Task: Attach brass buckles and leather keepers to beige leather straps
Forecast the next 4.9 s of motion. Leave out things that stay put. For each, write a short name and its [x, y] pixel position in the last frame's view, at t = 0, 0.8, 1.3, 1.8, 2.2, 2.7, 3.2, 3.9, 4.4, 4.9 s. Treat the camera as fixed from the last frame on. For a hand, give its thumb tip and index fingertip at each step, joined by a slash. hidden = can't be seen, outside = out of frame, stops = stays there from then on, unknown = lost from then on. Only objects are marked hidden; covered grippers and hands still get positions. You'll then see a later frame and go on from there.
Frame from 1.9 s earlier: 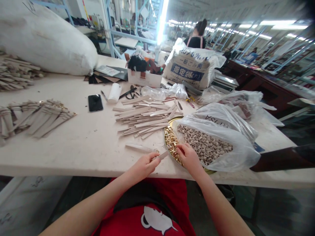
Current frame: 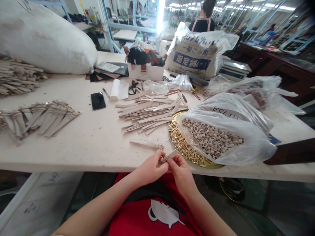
beige leather strap: [170, 156] [170, 159] [171, 160] [175, 160] [172, 158] [173, 158] [169, 152] [137, 183] [164, 159] [167, 151]
brass buckle: [166, 159] [167, 167] [167, 166] [168, 160] hidden hidden hidden hidden hidden hidden
left hand: [168, 163]/[167, 162] [167, 163]/[165, 169] [166, 163]/[165, 170] [174, 164]/[166, 165] [173, 161]/[170, 166] [174, 160]/[168, 168] [169, 152]/[166, 159] [151, 154]/[151, 160] [167, 160]/[163, 167] [167, 152]/[164, 159]
right hand: [169, 159]/[169, 159] [170, 161]/[168, 161] [170, 163]/[170, 163] [171, 164]/[173, 166] [212, 144]/[209, 142] [203, 142]/[204, 144] [171, 154]/[169, 151] [204, 148]/[199, 144] [202, 144]/[200, 141] [208, 146]/[206, 144]

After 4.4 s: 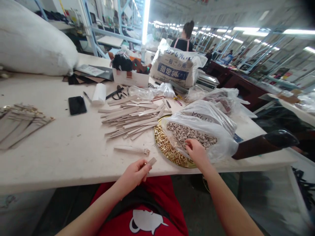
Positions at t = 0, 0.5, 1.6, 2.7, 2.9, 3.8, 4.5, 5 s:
beige leather strap: [150, 163] [153, 154] [155, 156] [153, 163] [151, 167] [147, 170] [148, 175] [148, 179]
brass buckle: hidden hidden hidden [149, 167] [152, 170] [159, 163] [159, 172] [157, 176]
small beige leather keeper loop: hidden [187, 148] [164, 155] [151, 164] [152, 168] [151, 170] [150, 174] [150, 178]
left hand: [153, 164]/[149, 171] [153, 156]/[150, 163] [156, 158]/[155, 165] [147, 168]/[147, 163] [148, 169]/[147, 167] [148, 174]/[146, 174] [149, 175]/[148, 176] [151, 180]/[149, 183]
right hand: [185, 146]/[183, 143] [190, 147]/[188, 146] [160, 160]/[166, 160] [159, 158]/[153, 162] [154, 164]/[153, 165] [154, 165]/[156, 162] [154, 173]/[154, 173] [155, 179]/[152, 181]

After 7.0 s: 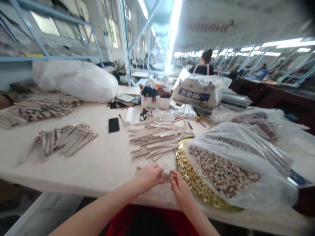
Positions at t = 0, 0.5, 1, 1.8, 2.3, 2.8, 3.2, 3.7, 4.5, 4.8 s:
beige leather strap: [161, 176] [143, 170] [78, 148] hidden hidden hidden hidden hidden hidden hidden
beige leather strap with buckle: [141, 170] [144, 173] [80, 150] hidden hidden hidden hidden hidden hidden hidden
beige leather strap: hidden hidden hidden hidden hidden hidden [165, 177] [165, 177] [162, 211] [162, 210]
brass buckle: [172, 176] [151, 168] hidden hidden hidden hidden hidden hidden hidden hidden
small beige leather keeper loop: [167, 176] [148, 169] hidden hidden hidden hidden hidden hidden hidden hidden
left hand: [164, 184]/[162, 180] [139, 175]/[139, 173] [86, 149]/[90, 144] [154, 138]/[154, 137] unknown

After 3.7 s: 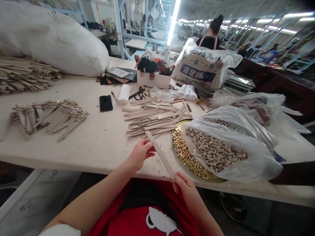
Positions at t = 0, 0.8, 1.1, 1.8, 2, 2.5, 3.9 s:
beige leather strap: [160, 155] [156, 184] [157, 183] [161, 184] [162, 182] [164, 180] [171, 170]
small beige leather keeper loop: hidden hidden hidden hidden hidden [203, 155] [181, 166]
left hand: [155, 143]/[152, 144] [175, 173]/[180, 180] [172, 173]/[176, 174] [175, 171]/[176, 174] [176, 171]/[175, 175] [175, 173]/[176, 178] [168, 172]/[167, 179]
right hand: [174, 174]/[176, 187] [184, 164]/[182, 161] [212, 156]/[211, 153] [205, 154]/[209, 154] [209, 154]/[208, 153] [205, 155]/[208, 157] [181, 166]/[180, 165]

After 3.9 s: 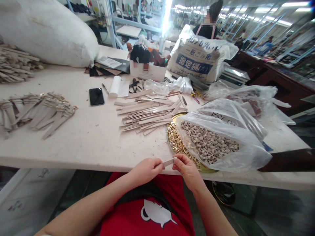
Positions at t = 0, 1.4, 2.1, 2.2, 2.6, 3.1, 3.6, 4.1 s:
beige leather strap: [165, 164] [152, 168] [159, 157] [160, 159] [156, 163] [160, 163] [164, 162] [169, 162]
brass buckle: hidden [167, 155] [169, 153] [167, 154] [160, 161] [161, 163] [160, 165] [162, 160]
small beige leather keeper loop: [175, 159] [155, 154] hidden hidden hidden hidden hidden hidden
left hand: [163, 166]/[162, 173] [166, 155]/[164, 157] [159, 159]/[159, 166] [159, 162]/[157, 169] [160, 165]/[159, 168] [161, 164]/[159, 171] [162, 165]/[159, 172] [168, 164]/[162, 166]
right hand: [175, 159]/[174, 158] [169, 157]/[167, 156] [170, 156]/[170, 151] [170, 156]/[169, 151] [163, 159]/[161, 157] [166, 159]/[166, 164] [165, 164]/[164, 165] [168, 166]/[167, 168]

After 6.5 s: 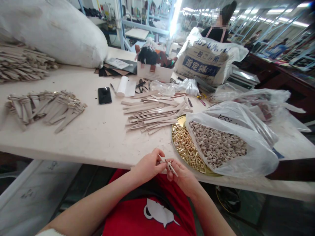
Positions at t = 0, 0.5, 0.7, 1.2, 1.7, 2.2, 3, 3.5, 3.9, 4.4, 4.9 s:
beige leather strap: [168, 164] [166, 166] [166, 168] [167, 172] [165, 173] [164, 173] [158, 156] [140, 153] stops
beige leather strap: hidden hidden hidden hidden hidden hidden hidden hidden [164, 169] [153, 168] [152, 173]
brass buckle: [169, 165] [178, 163] [178, 165] [179, 171] [178, 171] [175, 172] [165, 157] [165, 155] hidden hidden hidden
small beige leather keeper loop: [166, 162] [169, 166] [169, 168] [169, 172] [167, 172] [166, 173] [162, 157] [161, 154] hidden hidden hidden
left hand: [167, 164]/[165, 160] [168, 171]/[167, 168] [168, 172]/[168, 168] [166, 173]/[166, 173] [167, 175]/[164, 180] [168, 175]/[162, 179] [159, 153]/[155, 155] [151, 137]/[152, 138] [167, 153]/[168, 153] [162, 160]/[167, 161] [162, 166]/[169, 163]
right hand: [172, 162]/[167, 165] [172, 161]/[176, 163] [172, 163]/[171, 162] [172, 169]/[170, 171] [172, 169]/[170, 171] [170, 169]/[168, 171] [166, 154]/[163, 153] [172, 152]/[175, 144] [165, 164]/[160, 172] [204, 143]/[203, 142] [206, 144]/[205, 138]

